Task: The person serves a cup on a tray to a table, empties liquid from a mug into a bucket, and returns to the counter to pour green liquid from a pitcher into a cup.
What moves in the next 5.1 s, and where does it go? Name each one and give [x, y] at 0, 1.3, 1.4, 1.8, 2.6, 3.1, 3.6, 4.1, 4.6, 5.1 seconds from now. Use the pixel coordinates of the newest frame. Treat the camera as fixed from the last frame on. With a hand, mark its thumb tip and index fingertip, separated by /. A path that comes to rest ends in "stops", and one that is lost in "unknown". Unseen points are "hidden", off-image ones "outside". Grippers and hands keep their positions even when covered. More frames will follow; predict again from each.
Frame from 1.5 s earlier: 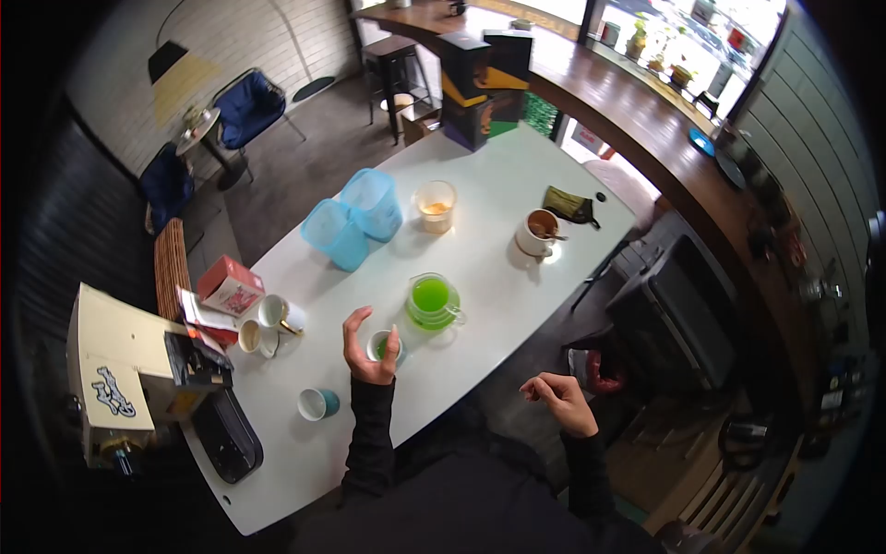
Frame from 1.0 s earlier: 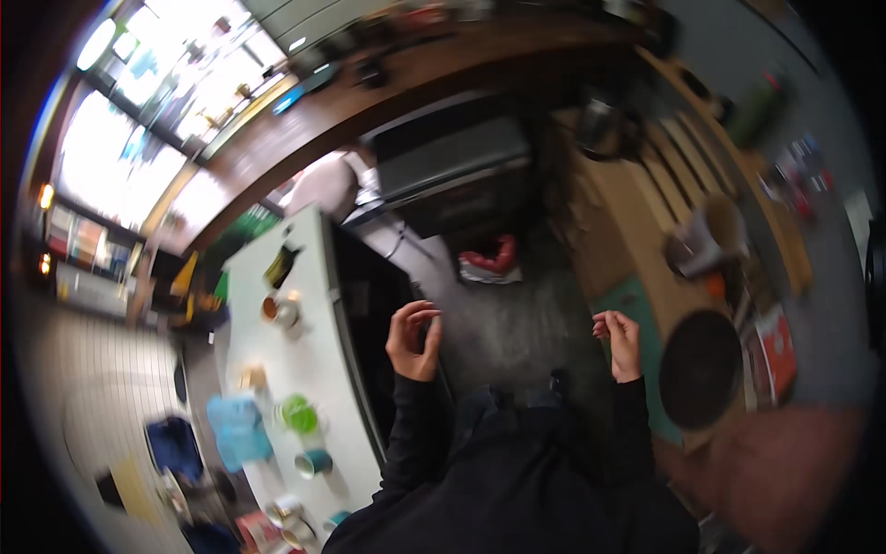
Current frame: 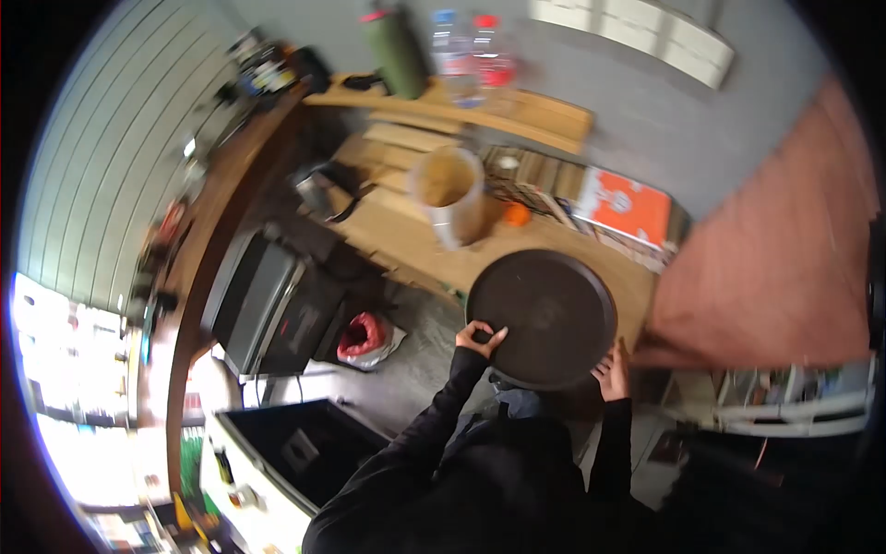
round dark brown serving tray: [541, 319] [396, 536] [404, 538] [429, 527] outside outside outside outside outside outside
left hand: [500, 329]/[485, 333] outside [476, 553]/outside [491, 517]/[473, 523] [533, 553]/outside outside outside outside outside outside
right hand: [618, 346]/[609, 348] [314, 546]/[318, 547] outside outside outside outside outside outside outside outside

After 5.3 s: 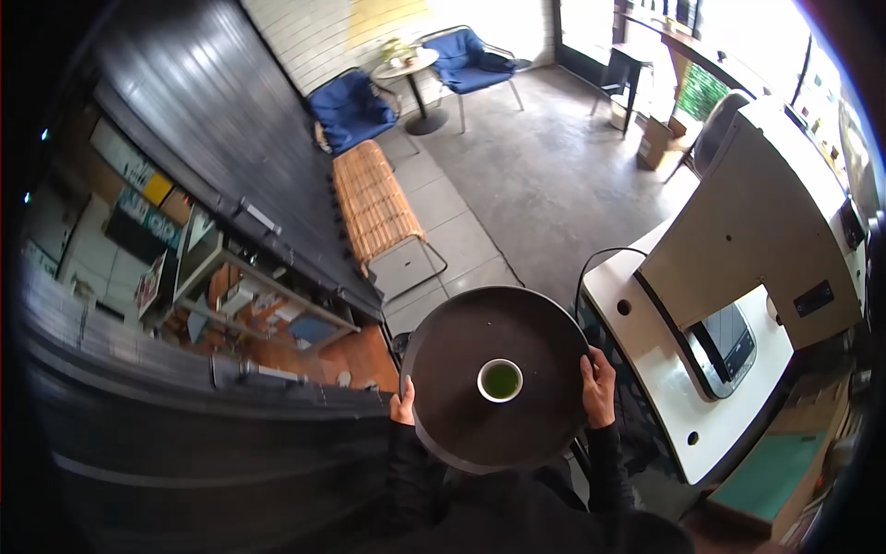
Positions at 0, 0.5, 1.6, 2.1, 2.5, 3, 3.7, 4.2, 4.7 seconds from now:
round dark brown serving tray: [496, 379] [485, 263] [551, 101] [597, 72] [633, 56] [667, 53] [683, 48] [688, 50] [693, 56]
teal cup with white interior: [500, 381] [487, 259] [558, 97] [604, 68] [637, 54] [670, 51] [689, 47] [696, 51] [699, 57]
left hand: [406, 380]/[413, 375] [415, 246]/[420, 252] [510, 87]/[513, 93] [566, 55]/[568, 61] [603, 43]/[612, 45] [634, 40]/[639, 40] [662, 38]/[663, 37] [667, 38]/[668, 37] [669, 41]/[670, 40]
right hand: [584, 355]/[580, 347] [568, 263]/[567, 259] [604, 110]/[604, 110] [640, 84]/[641, 86] [666, 70]/[668, 72] [695, 66]/[695, 68] [709, 60]/[710, 62] [717, 54]/[722, 58] [718, 59]/[729, 61]

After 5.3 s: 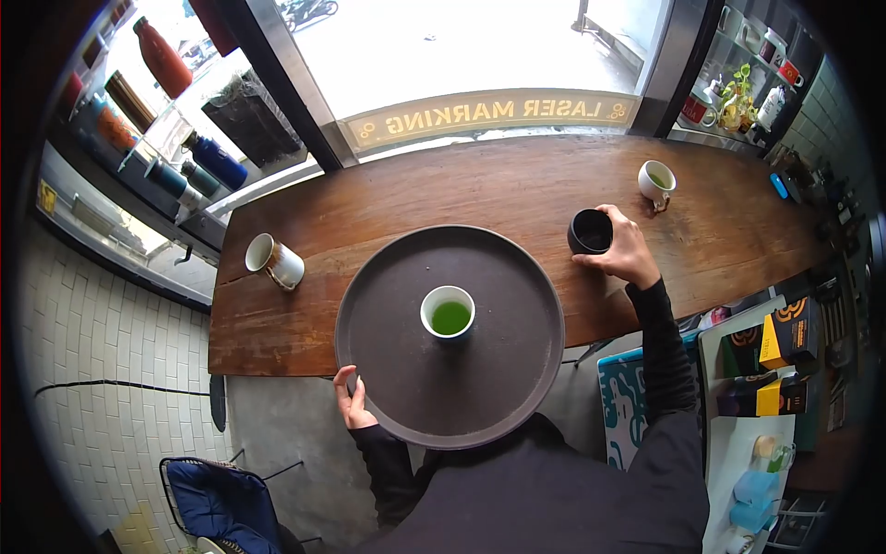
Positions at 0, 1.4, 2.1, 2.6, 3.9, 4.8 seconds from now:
round dark brown serving tray: [450, 337] [445, 336] [445, 337] [448, 335] [436, 439] [325, 490]
teal cup with white interior: [447, 314] [500, 186] [492, 199] stops
black mug with wooden handle: [590, 233] [573, 247] [573, 247] [592, 238] [437, 469] [280, 509]
left hand: [360, 381]/[349, 367] [360, 378]/[355, 367] [365, 378]/[338, 358] [359, 377]/[344, 359] [374, 478]/[379, 465] [318, 533]/[335, 527]
right hand: [576, 256]/[597, 210] [483, 200]/[503, 161] [552, 198]/[570, 160] [620, 263]/[609, 268] [503, 438]/[498, 454] [310, 498]/[325, 503]

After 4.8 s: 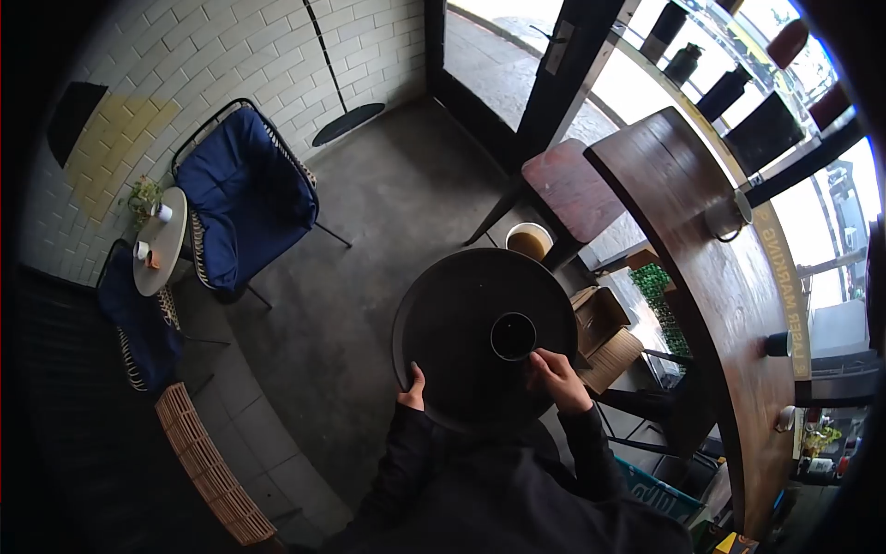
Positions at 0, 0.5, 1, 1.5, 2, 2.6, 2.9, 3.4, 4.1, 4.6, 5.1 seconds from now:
round dark brown serving tray: [485, 341] [428, 316] [437, 330] [437, 340] [434, 338] [440, 301] [485, 299] [514, 468] outside outside outside
black mug with wooden handle: [514, 337] [505, 224] [515, 239] [519, 250] [526, 238] [511, 215] [510, 249] [540, 489] outside outside outside
left hand: [413, 365]/[423, 373] [371, 331]/[374, 341] [386, 329]/[383, 342] [384, 334]/[380, 346] [382, 331]/[377, 344] [389, 283]/[381, 298] [437, 256]/[430, 274] [533, 407]/[521, 412] outside outside outside
right hand: [533, 354]/[527, 369] [514, 257]/[507, 264] [523, 256]/[518, 261] [526, 265]/[529, 271] [534, 255]/[537, 260] [521, 247]/[511, 252] [509, 281]/[495, 286] [511, 498]/[502, 489] outside outside outside

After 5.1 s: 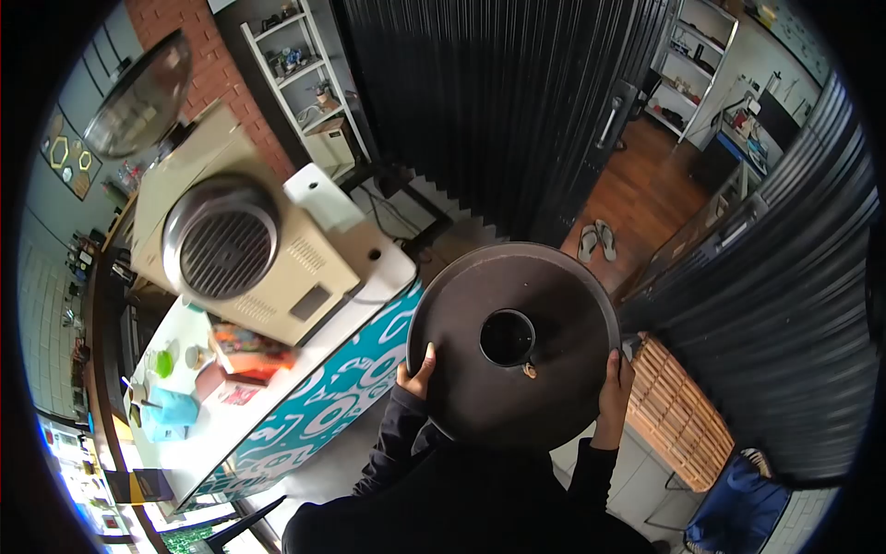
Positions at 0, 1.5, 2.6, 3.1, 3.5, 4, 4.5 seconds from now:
round dark brown serving tray: [515, 348] [411, 104] [273, 128] [223, 166] [211, 195] [205, 214] [198, 207]
black mug with wooden handle: [508, 338] [403, 104] [268, 130] [218, 170] [205, 198] [201, 215] [194, 209]
left hand: [424, 367]/[430, 345] [379, 123]/[389, 133] [261, 149]/[274, 149] [213, 186]/[224, 185] [200, 218]/[210, 221] [190, 236]/[200, 247] [190, 238]/[199, 253]
right hand: [618, 348]/[608, 362] [448, 77]/[450, 85] [283, 100]/[286, 107] [231, 142]/[232, 147] [217, 169]/[218, 172] [219, 187]/[218, 186] [203, 179]/[201, 177]

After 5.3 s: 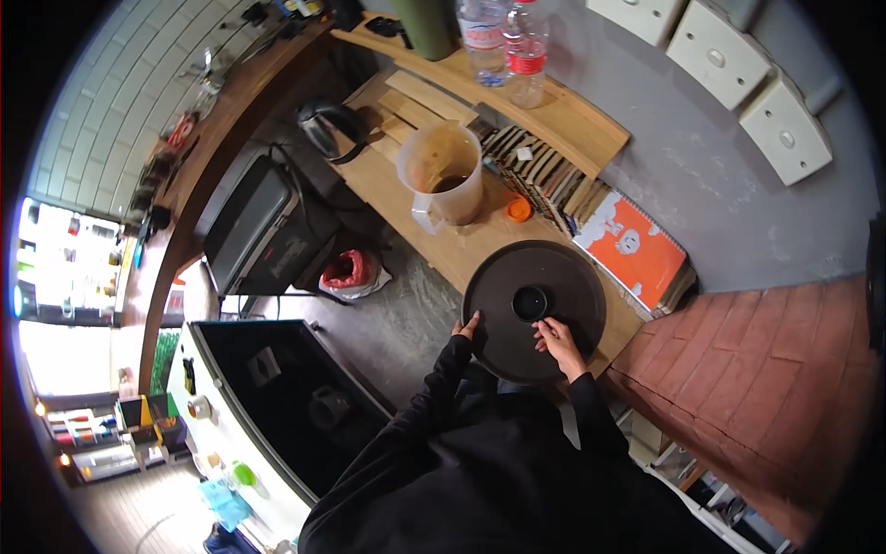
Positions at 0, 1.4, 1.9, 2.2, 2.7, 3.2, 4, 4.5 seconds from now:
black mug with wooden handle: [530, 303] outside outside outside outside stops
left hand: [474, 308]/[468, 317] outside outside outside outside outside outside outside
right hand: [539, 323]/[535, 329] outside outside outside outside outside outside outside

